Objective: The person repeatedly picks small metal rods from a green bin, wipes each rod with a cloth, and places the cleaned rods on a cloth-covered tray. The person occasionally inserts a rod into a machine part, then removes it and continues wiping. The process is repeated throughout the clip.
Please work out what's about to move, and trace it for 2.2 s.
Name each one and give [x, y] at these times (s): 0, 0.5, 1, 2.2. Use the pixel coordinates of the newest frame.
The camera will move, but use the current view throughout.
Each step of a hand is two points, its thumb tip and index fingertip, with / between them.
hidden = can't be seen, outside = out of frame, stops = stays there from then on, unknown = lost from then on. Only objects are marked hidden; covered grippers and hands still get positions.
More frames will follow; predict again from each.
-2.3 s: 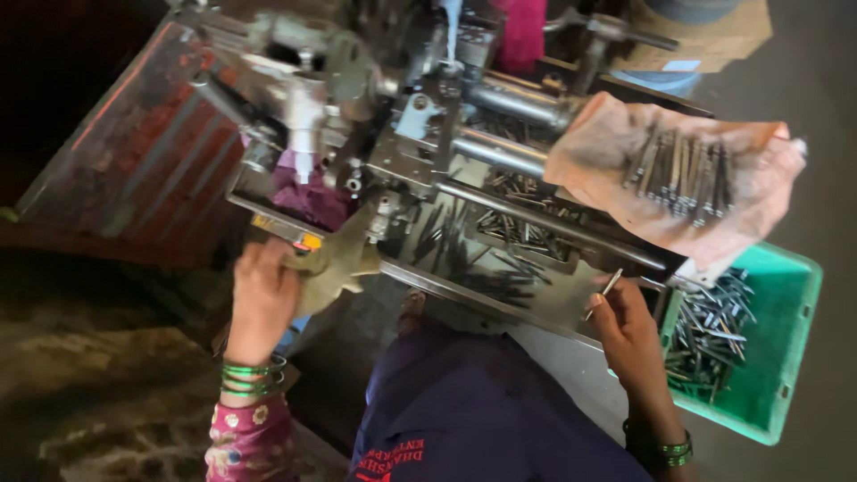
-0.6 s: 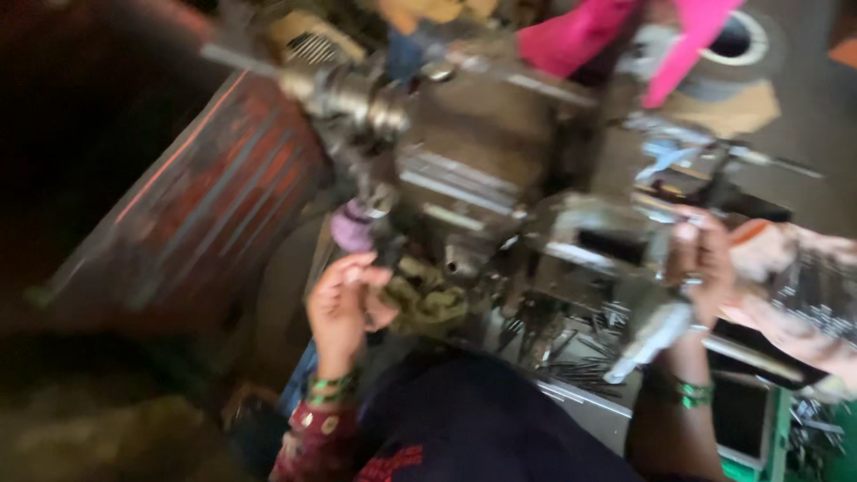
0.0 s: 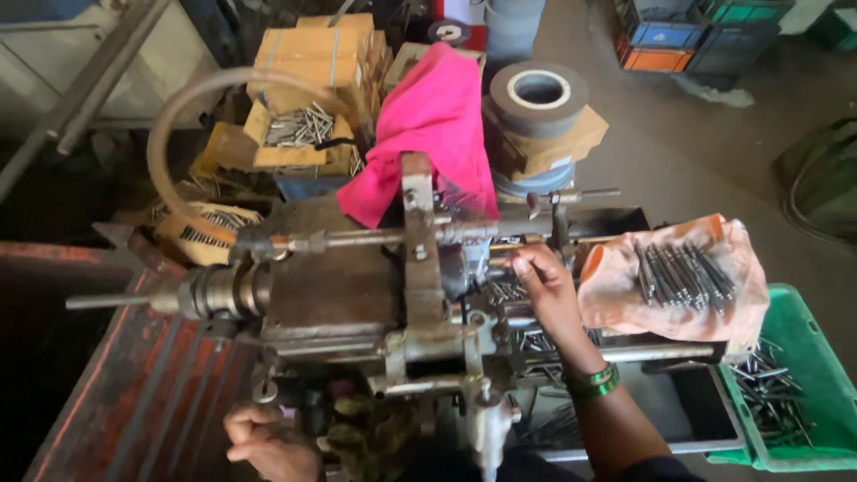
small metal rod: [509, 258] [506, 262] [482, 264] [480, 261]
left hand: [236, 442]/[274, 415] [309, 372]/[282, 371] [309, 368]/[273, 366] [306, 366]/[274, 364]
right hand: [516, 263]/[511, 263] [513, 261]/[508, 258] [488, 264]/[493, 261] [487, 263]/[484, 256]

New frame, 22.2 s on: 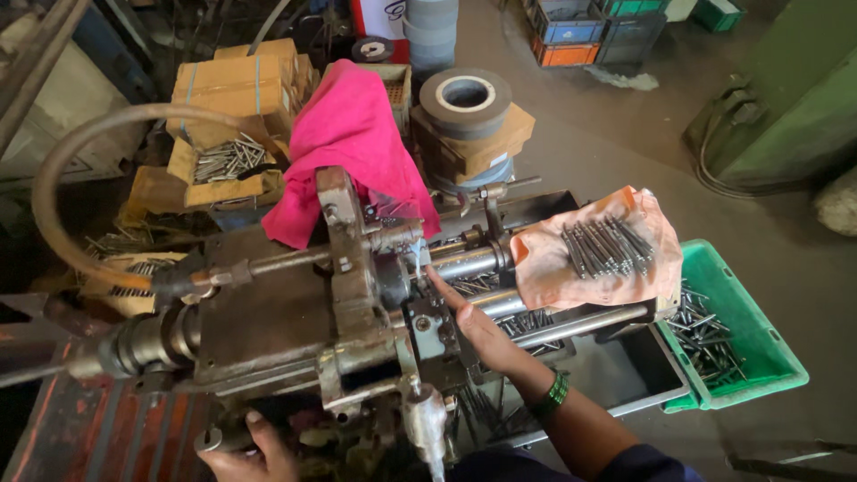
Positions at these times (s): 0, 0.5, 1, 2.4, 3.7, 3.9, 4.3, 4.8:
maroon cloth: [305, 419] [305, 419] [305, 419] [305, 419] outside outside outside [699, 456]
dark metal lever handle: hidden [229, 441] [238, 445] [261, 430] stops
right hand: [465, 308]/[433, 271] [470, 310]/[437, 272] [498, 314]/[458, 281] [579, 375]/[567, 362] [560, 393]/[545, 384] [564, 392]/[549, 379] [576, 379]/[561, 356] outside/[646, 457]

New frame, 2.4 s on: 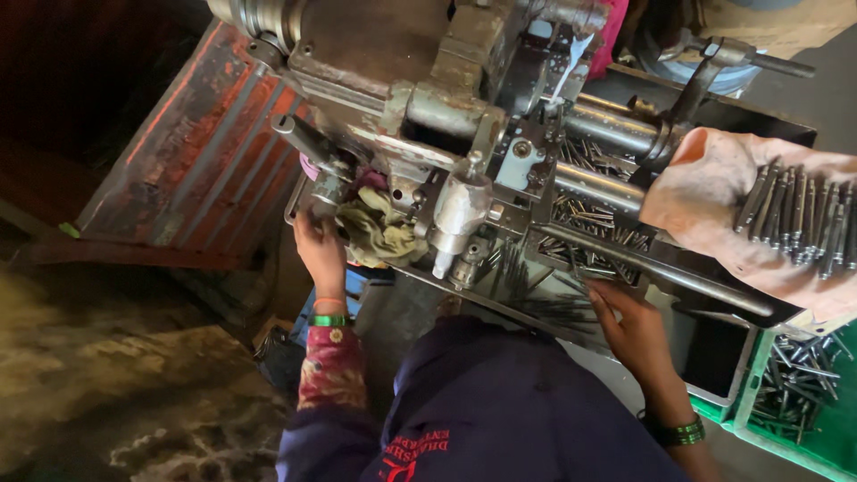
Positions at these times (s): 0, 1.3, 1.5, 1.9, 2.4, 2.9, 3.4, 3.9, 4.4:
maroon cloth: [319, 167] [281, 179] [243, 193] [264, 288] [614, 407] [769, 447] [816, 435] [731, 431] [726, 426]
left hand: [327, 207]/[312, 190] [254, 186]/[263, 186] [185, 214]/[199, 197] [230, 266]/[225, 276] [545, 390]/[559, 378] [597, 377]/[628, 360] [616, 358]/[628, 352] [635, 418]/[641, 386] [614, 363]/[648, 344]
right hand: [591, 296]/[590, 279] [560, 296]/[554, 282] [565, 299]/[562, 281] [586, 298]/[590, 271] [575, 414]/[577, 381] [779, 461]/[790, 448] outside [727, 467]/[684, 408] [663, 453]/[667, 383]

